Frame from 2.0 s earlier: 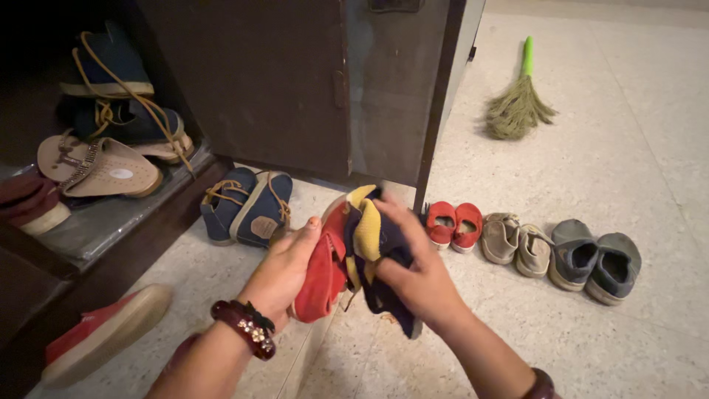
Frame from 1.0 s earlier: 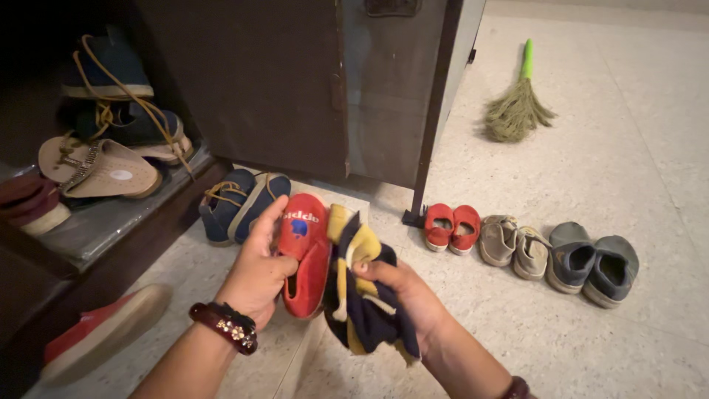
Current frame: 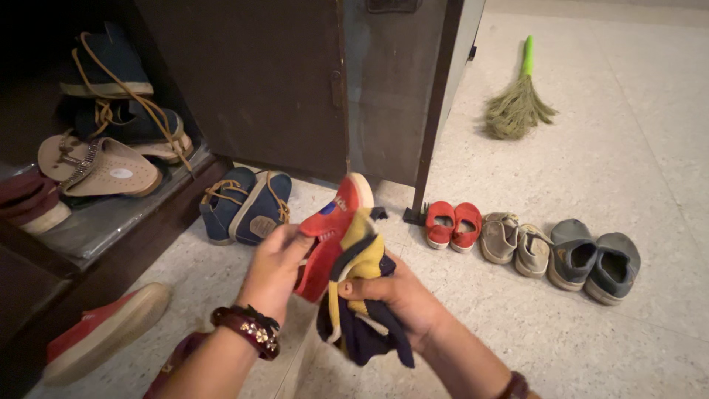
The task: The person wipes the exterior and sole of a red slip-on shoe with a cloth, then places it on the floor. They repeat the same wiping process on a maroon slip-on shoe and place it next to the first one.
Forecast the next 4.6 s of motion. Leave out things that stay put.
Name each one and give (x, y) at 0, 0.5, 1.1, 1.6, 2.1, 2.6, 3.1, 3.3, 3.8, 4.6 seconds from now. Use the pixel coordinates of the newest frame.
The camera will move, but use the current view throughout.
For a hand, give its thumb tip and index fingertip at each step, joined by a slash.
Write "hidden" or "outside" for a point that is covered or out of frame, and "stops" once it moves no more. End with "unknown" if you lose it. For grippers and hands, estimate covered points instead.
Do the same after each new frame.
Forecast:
red slip-on shoe with blue apple logo: (330, 233) (319, 230) (292, 247) (275, 264) (270, 267) (279, 273) (274, 267) (278, 249) (320, 259) (312, 243)
navy and yellow cloth: (360, 290) (356, 286) (333, 319) (347, 290) (358, 279) (360, 279) (361, 280) (358, 273) (391, 251) (371, 279)
left hand: (311, 230)/(319, 229) (291, 223)/(310, 226) (274, 233)/(296, 231) (267, 247)/(280, 241) (251, 260)/(266, 255) (266, 255)/(272, 251) (264, 254)/(269, 250) (258, 243)/(274, 240) (304, 240)/(305, 251) (288, 237)/(292, 240)
right hand: (346, 289)/(342, 258) (353, 301)/(350, 241) (366, 323)/(328, 295) (362, 305)/(349, 260) (372, 305)/(358, 258) (374, 299)/(361, 253) (373, 296)/(365, 255) (367, 292)/(364, 244) (385, 246)/(405, 211) (374, 273)/(379, 217)

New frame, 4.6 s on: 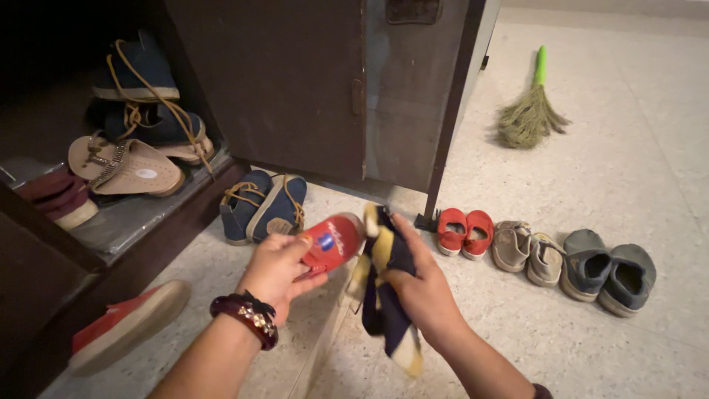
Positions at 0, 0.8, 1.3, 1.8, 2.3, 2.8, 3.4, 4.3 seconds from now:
red slip-on shoe with blue apple logo: (327, 246) (334, 246) (317, 229) (355, 292) (319, 242) (330, 317) (293, 234) (314, 242)
navy and yellow cloth: (384, 283) (364, 284) (351, 291) (391, 260) (334, 298) (391, 287) (334, 289) (337, 280)
left hand: (305, 239)/(308, 242) (311, 238)/(316, 239) (319, 257)/(325, 253) (348, 279)/(345, 282) (304, 236)/(307, 237) (334, 285)/(337, 284) (281, 220)/(279, 219) (286, 236)/(283, 230)
right hand: (388, 277)/(394, 222) (391, 304)/(369, 274) (376, 314)/(354, 277) (394, 272)/(394, 225) (367, 318)/(339, 287) (398, 292)/(379, 257) (361, 316)/(335, 297) (356, 316)/(330, 293)

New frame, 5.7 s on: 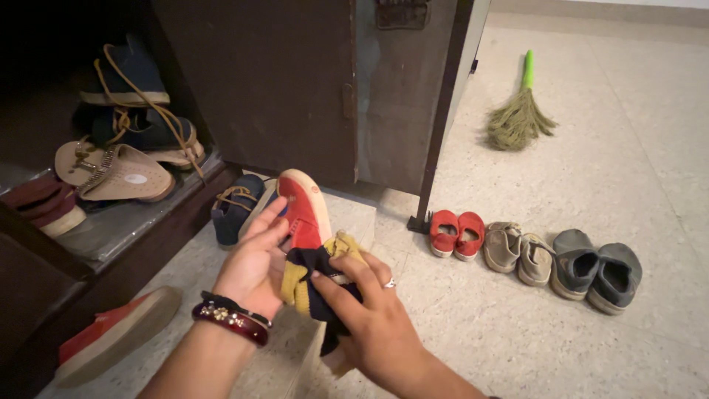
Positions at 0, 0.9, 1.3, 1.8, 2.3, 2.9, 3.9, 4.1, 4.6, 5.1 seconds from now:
red slip-on shoe with blue apple logo: (305, 216) (330, 215) (326, 211) (316, 282) (281, 230) (321, 220) (308, 232) (295, 229) (326, 275) (310, 259)
navy and yellow cloth: (319, 283) (314, 286) (329, 286) (390, 254) (315, 313) (334, 286) (379, 252) (360, 242) (316, 253) (278, 249)
left hand: (282, 219)/(288, 196) (302, 231)/(321, 212) (299, 219)/(311, 208) (321, 252)/(341, 254) (246, 226)/(262, 210) (249, 192)/(305, 194) (351, 316)/(350, 235) (353, 317)/(354, 277) (343, 337)/(326, 303) (357, 355)/(359, 312)
right hand: (340, 328)/(316, 280) (339, 312)/(321, 277) (352, 303)/(333, 250) (385, 242)/(375, 217) (324, 300)/(318, 256) (349, 297)/(338, 264) (396, 243)/(373, 218) (370, 231)/(347, 210) (342, 257)/(304, 231) (316, 264)/(280, 245)

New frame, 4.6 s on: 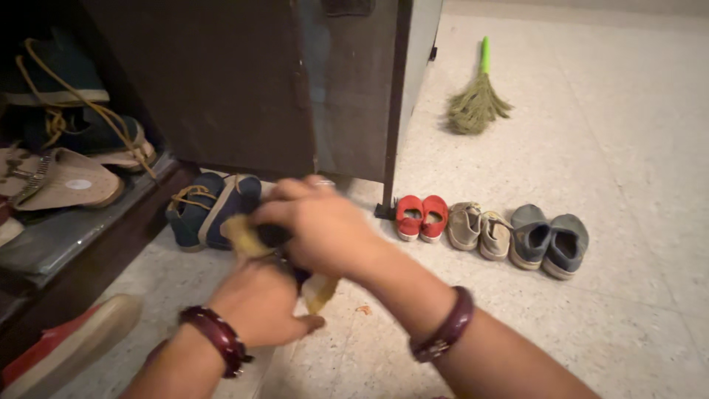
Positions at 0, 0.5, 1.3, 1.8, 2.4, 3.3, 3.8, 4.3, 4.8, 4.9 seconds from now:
red slip-on shoe with blue apple logo: (290, 266) (273, 252) (242, 227) (257, 194) (255, 194) (322, 264) (279, 221) (281, 227) (289, 254) (277, 222)
navy and yellow cloth: (275, 244) (235, 243) (295, 230) (281, 253) (285, 247) (347, 222) (311, 266) (311, 248) (317, 228) (313, 245)
left hand: (310, 325)/(293, 294) (325, 341)/(325, 299) (315, 303)/(302, 252) (187, 181)/(252, 165) (169, 185)/(247, 172) (325, 249)/(335, 234) (226, 194)/(276, 193) (243, 201)/(295, 212) (281, 225)/(284, 205) (270, 216)/(270, 196)
right hand: (302, 246)/(262, 223) (276, 255)/(237, 239) (310, 246)/(275, 216) (296, 275)/(283, 221) (305, 268)/(273, 226) (353, 263)/(343, 212) (306, 315)/(292, 268) (314, 288)/(301, 241) (320, 272)/(318, 226) (315, 286)/(304, 250)

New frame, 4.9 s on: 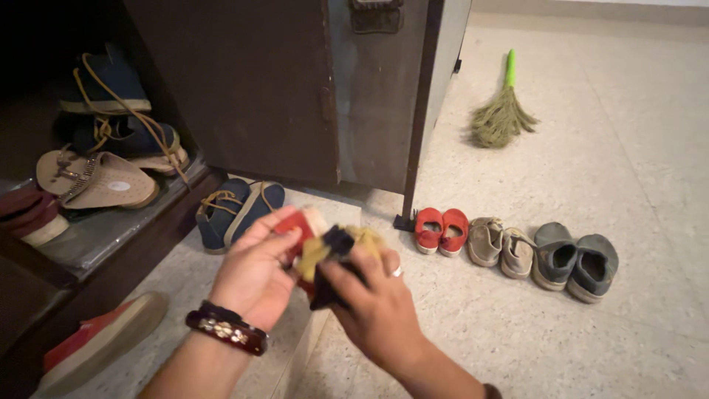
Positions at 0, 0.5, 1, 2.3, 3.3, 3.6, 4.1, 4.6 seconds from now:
red slip-on shoe with blue apple logo: (299, 235) (320, 300) (297, 236) (302, 242) (311, 239) (328, 249) (290, 264) (299, 327)
navy and yellow cloth: (335, 260) (329, 258) (375, 241) (321, 280) (333, 288) (359, 312) (353, 313) (312, 277)
left hand: (293, 230)/(294, 209) (290, 231)/(302, 222) (307, 259)/(316, 237) (297, 285)/(306, 208) (322, 263)/(323, 239) (338, 294)/(345, 276) (255, 212)/(300, 224) (287, 229)/(327, 252)
right hand: (334, 301)/(326, 266) (337, 292)/(336, 250) (378, 260)/(384, 221) (335, 315)/(323, 271) (354, 261)/(340, 243) (359, 256)/(329, 264) (349, 266)/(340, 261) (328, 312)/(322, 253)

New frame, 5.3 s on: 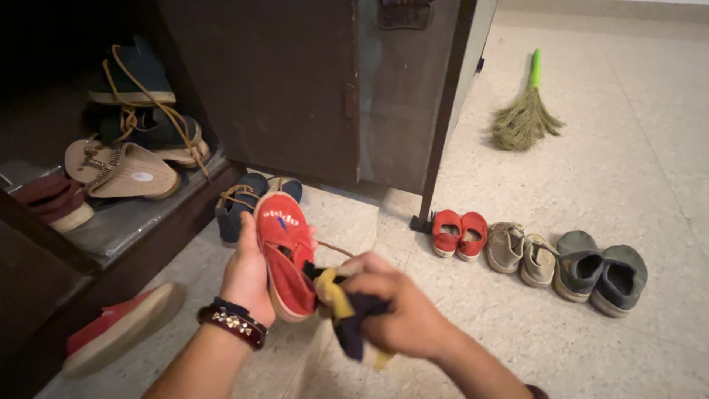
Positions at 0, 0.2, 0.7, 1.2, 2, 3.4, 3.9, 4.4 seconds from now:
red slip-on shoe with blue apple logo: (286, 255) (316, 272) (297, 263) (312, 265) (298, 270) (318, 275) (284, 237) (281, 216)
navy and yellow cloth: (349, 308) (379, 244) (349, 293) (334, 313) (336, 298) (369, 245) (378, 201) (385, 255)
left hand: (242, 207)/(297, 209) (282, 217)/(316, 220) (264, 215)/(304, 228) (289, 218)/(328, 226) (291, 227)/(311, 227) (330, 243)/(331, 218) (273, 204)/(290, 196) (295, 216)/(255, 180)
right hand: (365, 319)/(339, 291) (389, 273)/(388, 214) (355, 326)/(337, 313) (359, 340)/(316, 285) (340, 335)/(319, 276) (382, 270)/(376, 218) (390, 220)/(406, 169) (401, 270)/(387, 236)

